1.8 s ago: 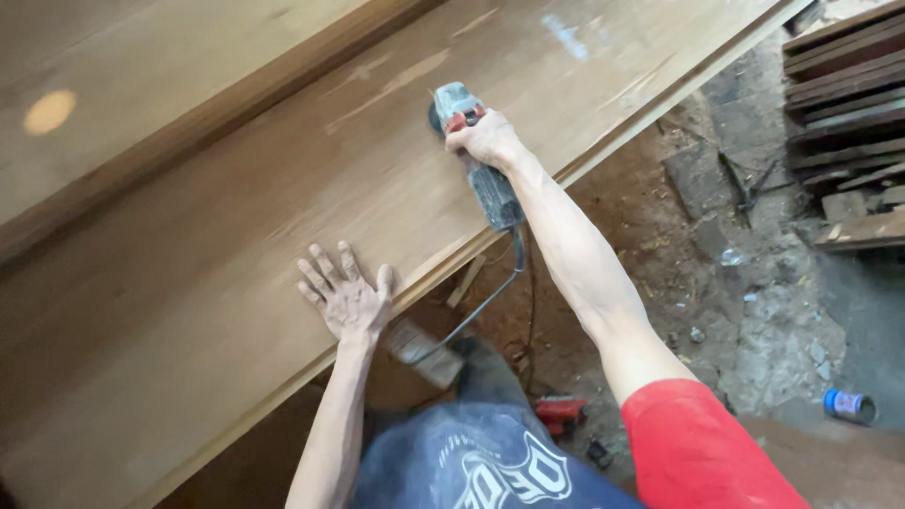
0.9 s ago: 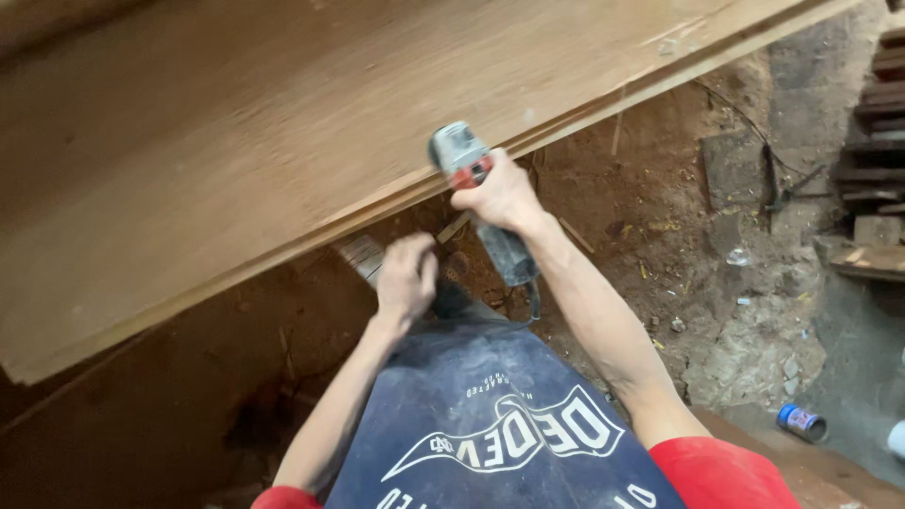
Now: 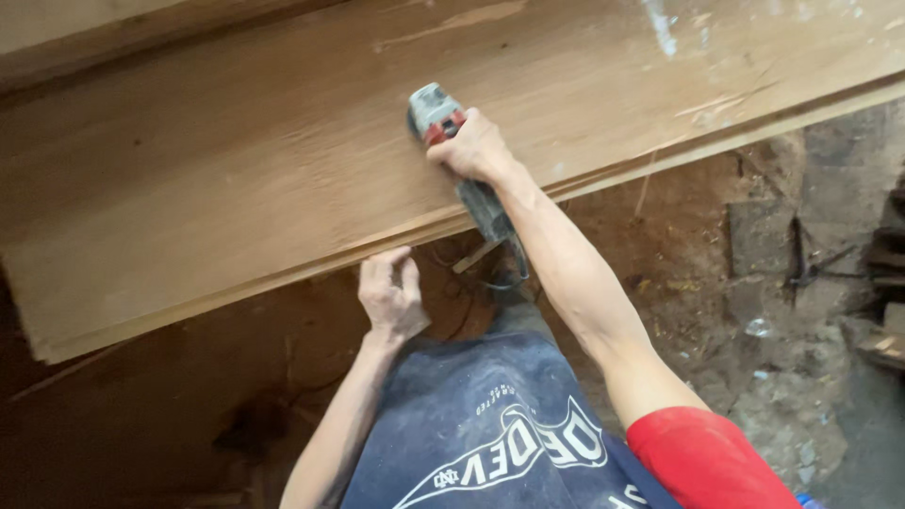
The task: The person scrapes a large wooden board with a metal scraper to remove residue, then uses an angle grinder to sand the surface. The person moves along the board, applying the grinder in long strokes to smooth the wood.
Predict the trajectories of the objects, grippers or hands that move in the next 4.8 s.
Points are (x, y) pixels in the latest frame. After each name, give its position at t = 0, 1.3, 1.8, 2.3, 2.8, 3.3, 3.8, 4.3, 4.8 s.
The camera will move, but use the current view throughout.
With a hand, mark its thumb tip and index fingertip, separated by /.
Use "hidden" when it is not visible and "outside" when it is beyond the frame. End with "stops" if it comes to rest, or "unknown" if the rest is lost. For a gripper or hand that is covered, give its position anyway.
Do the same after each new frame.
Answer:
grey and red angle grinder: (460, 160) (539, 106) (518, 118) (466, 125) (481, 123) (404, 131) (432, 143) (631, 134) (603, 211)
long paint-stained plywood board: (452, 134) (443, 167) (437, 169) (421, 173) (424, 178) (470, 173) stops
left hand: (407, 262)/(405, 252) (398, 88)/(364, 51) (386, 95)/(355, 64) (387, 150)/(339, 127) (388, 151)/(342, 130) (339, 183)/(297, 168) (385, 167)/(341, 143) (505, 164)/(479, 118) (505, 158)/(486, 115)
right hand: (433, 152)/(461, 124) (514, 90)/(523, 81) (491, 105)/(501, 90) (449, 115)/(475, 85) (445, 122)/(462, 102) (373, 133)/(399, 97) (407, 138)/(437, 110) (612, 121)/(638, 107) (585, 202)/(616, 180)

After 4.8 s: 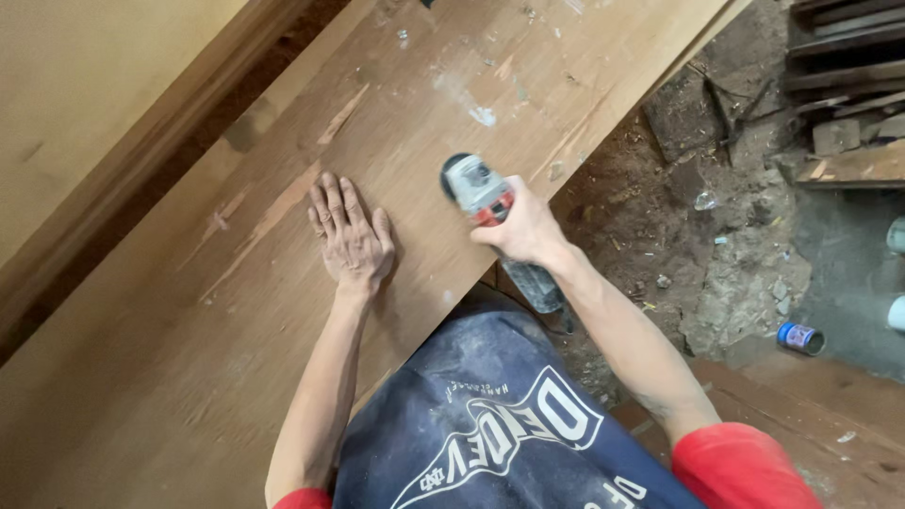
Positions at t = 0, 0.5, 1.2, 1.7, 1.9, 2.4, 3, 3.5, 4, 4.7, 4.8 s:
grey and red angle grinder: (501, 230) (564, 146) (498, 179) (404, 143) (419, 125) (453, 108) (458, 47) (461, 68) (439, 117) (404, 140) (408, 145)
left hand: (381, 211)/(340, 178) (395, 214)/(337, 178) (387, 206)/(327, 172) (384, 212)/(323, 179) (383, 212)/(321, 180) (383, 211)/(324, 179) stops
right hand: (477, 233)/(502, 188) (544, 127)/(550, 119) (473, 174)/(504, 140) (367, 139)/(385, 100) (370, 130)/(383, 105) (416, 98)/(423, 74) (413, 38)/(424, 9) (424, 49)/(434, 11) (401, 114)/(424, 64) (367, 136)/(384, 90) (371, 143)/(390, 98)

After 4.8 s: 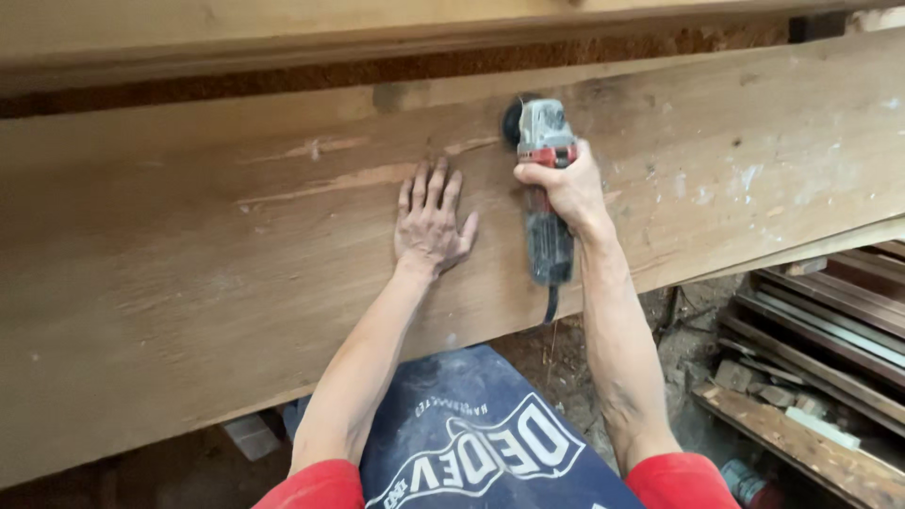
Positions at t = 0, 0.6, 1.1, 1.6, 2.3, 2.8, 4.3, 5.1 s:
grey and red angle grinder: (544, 188) (550, 195) (535, 184) (541, 180) (685, 270) (627, 236) (632, 217) (640, 233)
left hand: (475, 218)/(456, 171) (476, 218)/(455, 170) (476, 217)/(456, 171) (478, 222)/(462, 177) (479, 223)/(465, 180) (501, 236)/(486, 184) (505, 239)/(497, 190) (504, 239)/(496, 192)
right hand: (523, 169)/(551, 147) (525, 183)/(557, 158) (514, 167)/(551, 139) (512, 164)/(532, 136) (677, 245)/(678, 240) (614, 212)/(618, 211) (628, 191)/(636, 190) (640, 212)/(646, 206)

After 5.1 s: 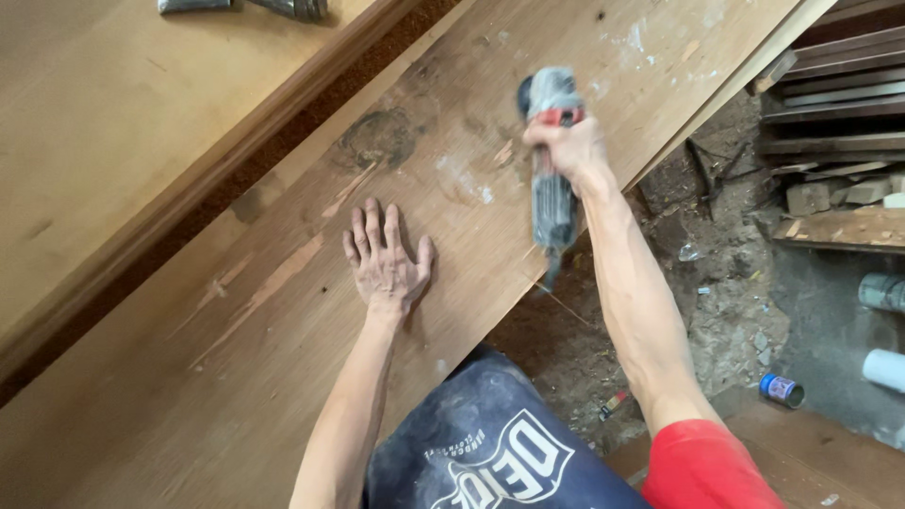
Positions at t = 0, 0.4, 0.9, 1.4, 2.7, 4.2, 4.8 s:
grey and red angle grinder: (552, 156) (538, 104) (522, 94) (484, 111) (528, 96) (656, 236) (612, 307)
left hand: (428, 241)/(392, 206) (429, 239)/(394, 202) (430, 237)/(397, 202) (429, 237)/(397, 201) (430, 236)/(399, 201) (436, 250)/(403, 217) (442, 281)/(412, 251)
right hand: (538, 135)/(542, 126) (509, 88)/(515, 80) (504, 61)/(515, 51) (451, 108)/(459, 89) (505, 70)/(518, 58) (630, 221)/(639, 197) (594, 306)/(617, 270)

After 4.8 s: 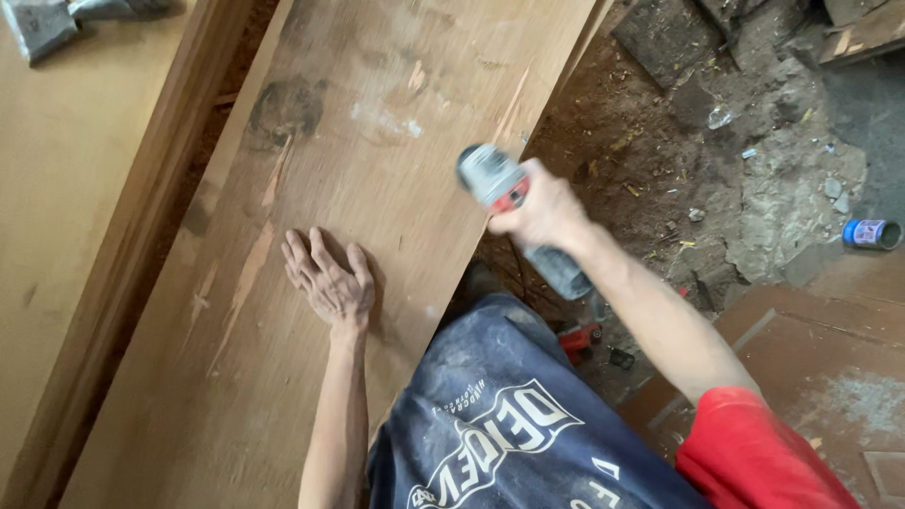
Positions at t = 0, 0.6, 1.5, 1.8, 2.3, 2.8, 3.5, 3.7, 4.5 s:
grey and red angle grinder: (522, 219) (525, 247) (557, 167) (535, 205) (570, 195) (519, 207) (539, 157) (539, 145) (517, 168)
left hand: (354, 248)/(312, 230) (360, 247)/(318, 228) (364, 252)/(322, 233) (366, 253)/(325, 235) (368, 251)/(329, 232) (380, 260)/(325, 250) (404, 245)/(347, 239) (408, 246)/(350, 241) (401, 238)/(347, 232)
right hand: (499, 225)/(521, 179) (498, 255)/(518, 203) (537, 167)/(563, 133) (517, 200)/(543, 162) (535, 196)/(563, 152) (495, 223)/(510, 171) (513, 163)/(519, 118) (514, 162)/(523, 118) (482, 180)/(496, 137)

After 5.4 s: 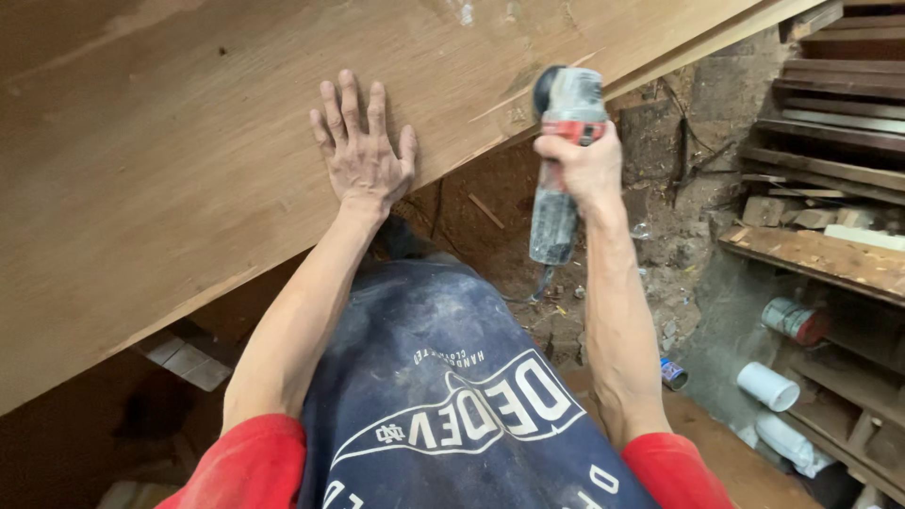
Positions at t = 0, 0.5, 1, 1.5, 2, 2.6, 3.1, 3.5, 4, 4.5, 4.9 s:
grey and red angle grinder: (563, 163) (558, 173) (550, 158) (592, 113) (624, 80) (601, 93) (557, 83) (575, 62) (589, 89) (570, 54) (595, 94)
left hand: (410, 133)/(375, 84) (409, 133)/(378, 84) (412, 137)/(380, 87) (417, 141)/(385, 89) (417, 137)/(384, 86) (417, 140)/(385, 89) (417, 139)/(375, 82) (417, 138)/(402, 140) (423, 131)/(417, 132) (418, 128)/(408, 138) (417, 130)/(408, 141)
right hand: (541, 141)/(568, 124) (529, 153)/(560, 133) (516, 145)/(544, 113) (577, 86)/(597, 74) (596, 49)/(611, 36) (596, 57)/(614, 41) (536, 63)/(552, 50) (539, 49)/(560, 28) (561, 69)/(575, 55) (550, 34)/(573, 16) (569, 75)/(586, 63)

